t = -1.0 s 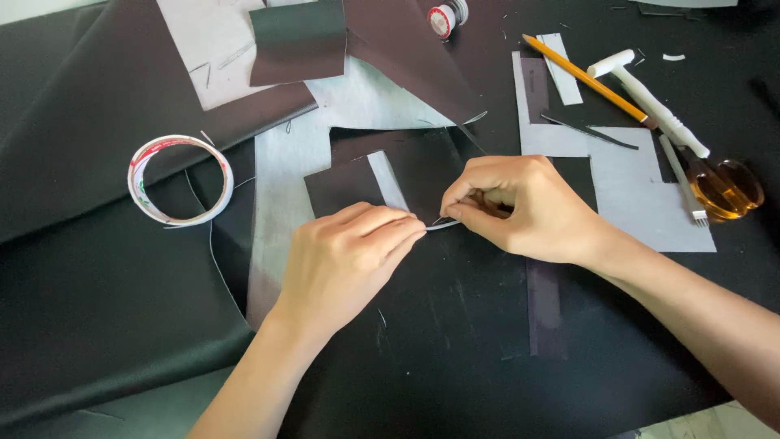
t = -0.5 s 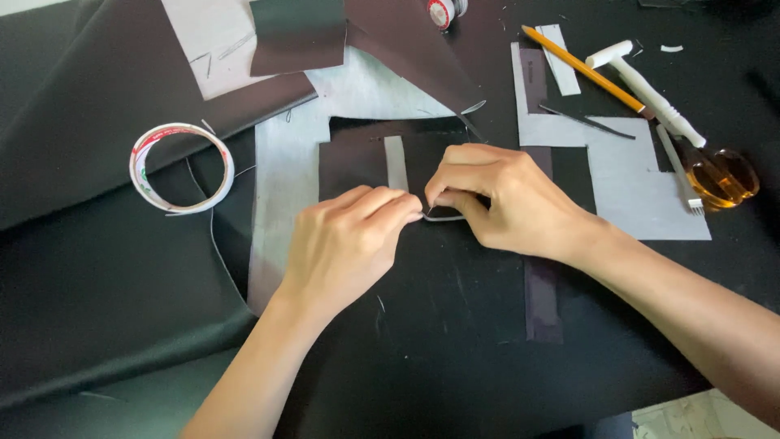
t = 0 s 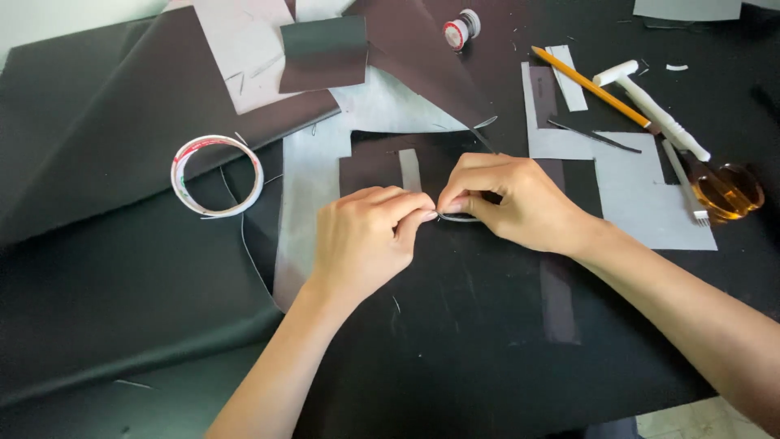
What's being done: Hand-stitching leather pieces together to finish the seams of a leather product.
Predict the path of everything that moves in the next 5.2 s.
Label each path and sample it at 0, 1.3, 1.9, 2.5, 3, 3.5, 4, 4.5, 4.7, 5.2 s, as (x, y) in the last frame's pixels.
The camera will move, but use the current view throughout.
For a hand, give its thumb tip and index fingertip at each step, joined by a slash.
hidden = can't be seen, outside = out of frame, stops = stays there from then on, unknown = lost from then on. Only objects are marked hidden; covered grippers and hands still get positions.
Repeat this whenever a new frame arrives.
dark leather piece with a pale gray strip: (408, 183) (408, 179) (411, 177) (414, 178) (410, 170) (393, 158) (393, 161) stops
sewing needle with thread: (439, 216) (435, 211) (434, 218) hidden hidden hidden (430, 192) stops
left hand: (427, 205)/(431, 209) (424, 200)/(426, 196) (429, 197)/(429, 187) (419, 194)/(416, 212) (422, 192)/(422, 190) (410, 185)/(408, 175) (411, 188)/(409, 175) (417, 190)/(416, 180) (419, 192)/(417, 182) (412, 192)/(417, 191)
right hand: (441, 199)/(440, 213) (450, 191)/(443, 189) (438, 191)/(432, 200) (410, 357)/(410, 375) (422, 237)/(425, 244) (441, 217)/(427, 209) (440, 208)/(434, 201) (440, 206)/(435, 197) stops

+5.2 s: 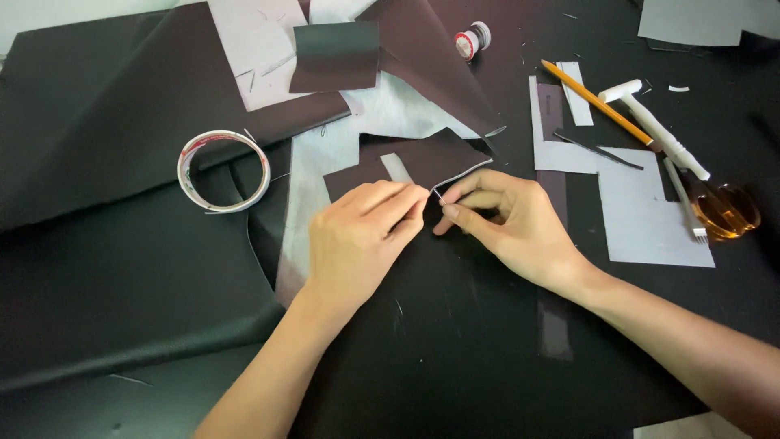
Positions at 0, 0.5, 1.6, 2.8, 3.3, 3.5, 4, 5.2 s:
dark leather piece with a pale gray strip: (403, 171) (411, 182) (410, 174) (405, 175) (393, 169) (393, 170) (387, 165) (397, 168)
left hand: (420, 196)/(425, 196) (427, 218)/(440, 212) (427, 218)/(442, 209) (427, 210)/(434, 202) (416, 200)/(418, 200) (418, 198)/(419, 196) (416, 196)/(418, 197) (419, 190)/(424, 194)

